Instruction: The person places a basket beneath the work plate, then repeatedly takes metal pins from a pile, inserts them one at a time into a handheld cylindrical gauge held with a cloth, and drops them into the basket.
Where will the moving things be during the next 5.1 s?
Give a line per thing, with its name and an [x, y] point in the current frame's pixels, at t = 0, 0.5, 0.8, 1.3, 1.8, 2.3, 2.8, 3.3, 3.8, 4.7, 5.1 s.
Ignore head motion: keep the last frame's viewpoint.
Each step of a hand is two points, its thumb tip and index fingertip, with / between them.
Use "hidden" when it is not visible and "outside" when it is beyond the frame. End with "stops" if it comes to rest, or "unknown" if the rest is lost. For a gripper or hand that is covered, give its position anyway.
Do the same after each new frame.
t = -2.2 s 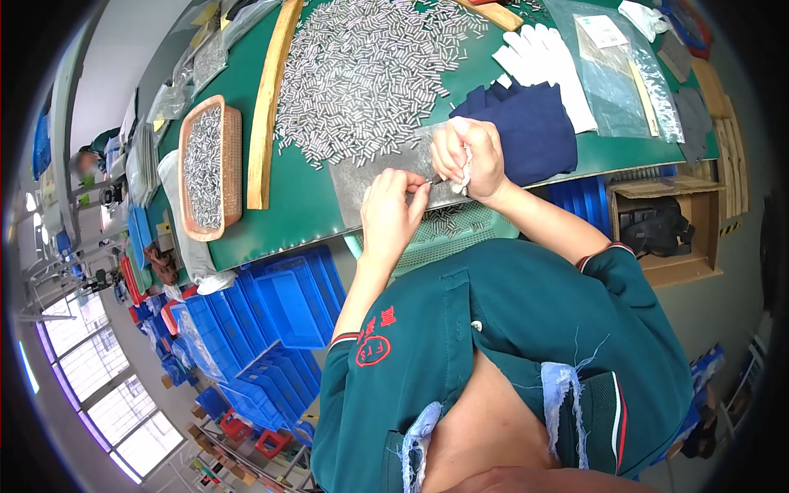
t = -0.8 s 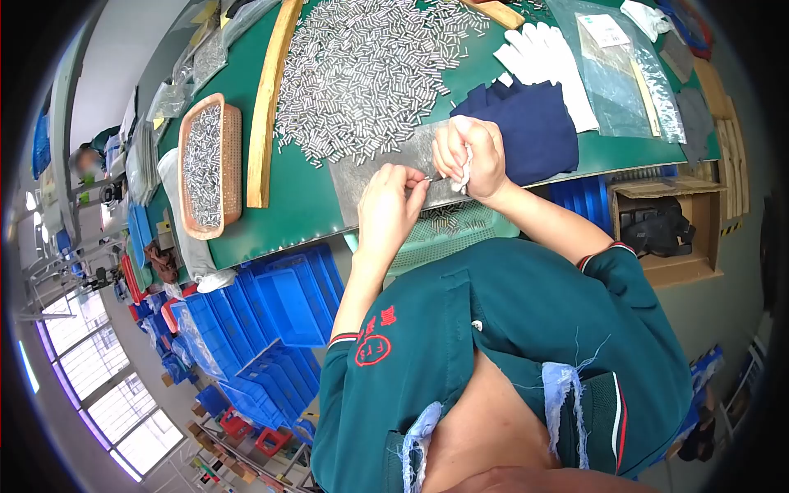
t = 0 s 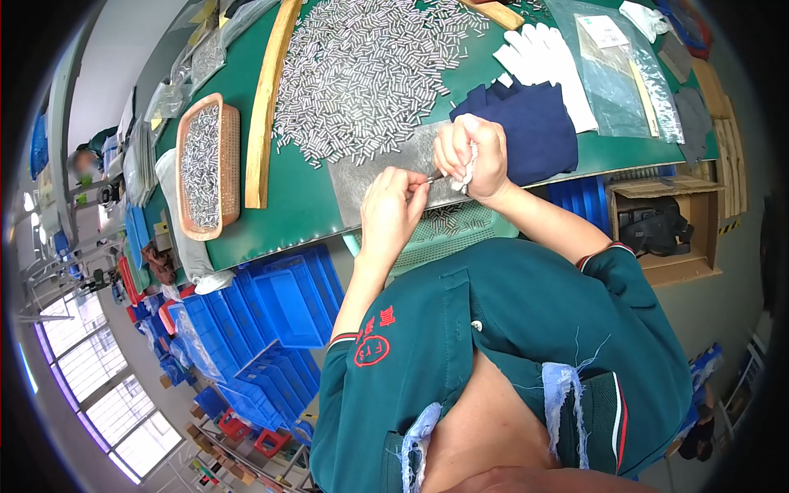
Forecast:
small metal pin: hidden hidden hidden hidden hidden [394, 150] [429, 173] [428, 174] [429, 176] [432, 180] [434, 183]
left hand: [425, 187]/[419, 183] [423, 190]/[425, 184] [420, 190]/[417, 182] [424, 185]/[419, 182] [428, 187]/[421, 185] [392, 158]/[388, 146] [424, 182]/[416, 181] [426, 182]/[417, 181] [424, 186]/[425, 178] [427, 185]/[420, 184] [427, 191]/[420, 189]
right hand: [470, 114]/[470, 158] [463, 116]/[466, 158] [466, 116]/[468, 158] [464, 118]/[468, 161] [449, 145]/[459, 177] [459, 110]/[464, 153] [462, 110]/[466, 155] [454, 137]/[462, 172] [476, 113]/[471, 155] [467, 113]/[472, 158] [460, 117]/[467, 159]

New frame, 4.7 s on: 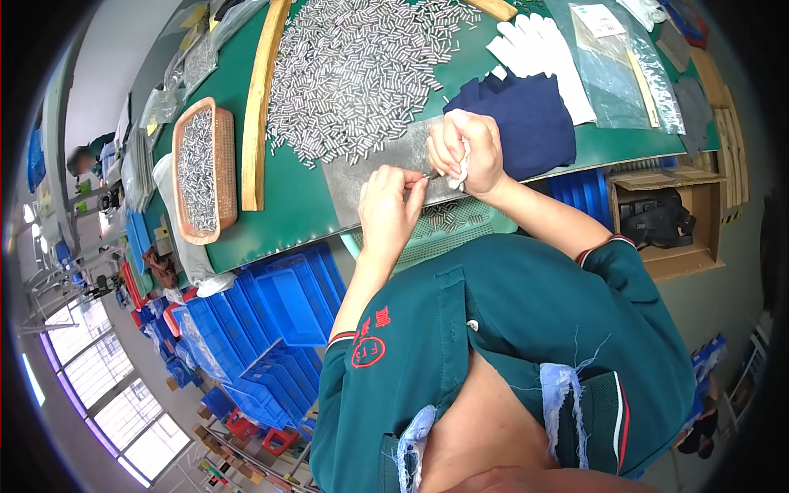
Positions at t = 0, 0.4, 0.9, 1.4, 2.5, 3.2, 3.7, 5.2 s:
left hand: [422, 182]/[414, 181] [422, 188]/[414, 186] [391, 145]/[386, 137] [420, 183]/[414, 181] unknown

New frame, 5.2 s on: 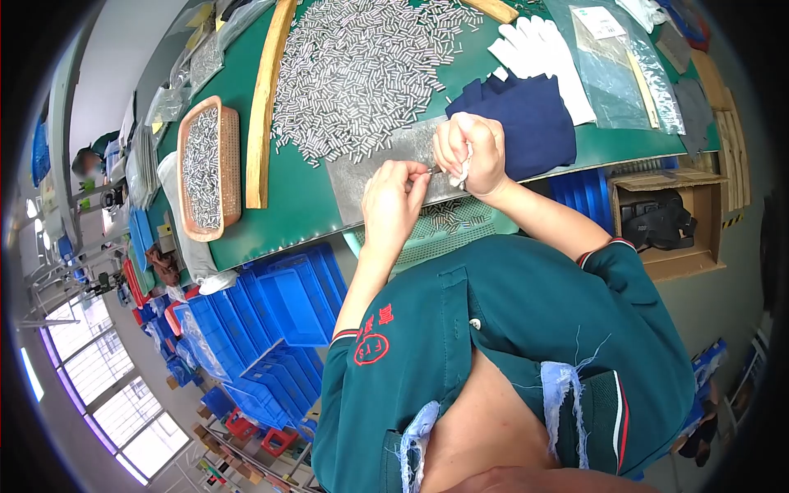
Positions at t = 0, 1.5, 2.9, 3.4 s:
small metal pin: hidden hidden [382, 145] [421, 171]
left hand: [425, 177]/[419, 174] [425, 183]/[416, 182] [382, 151]/[372, 149] [416, 178]/[410, 172]

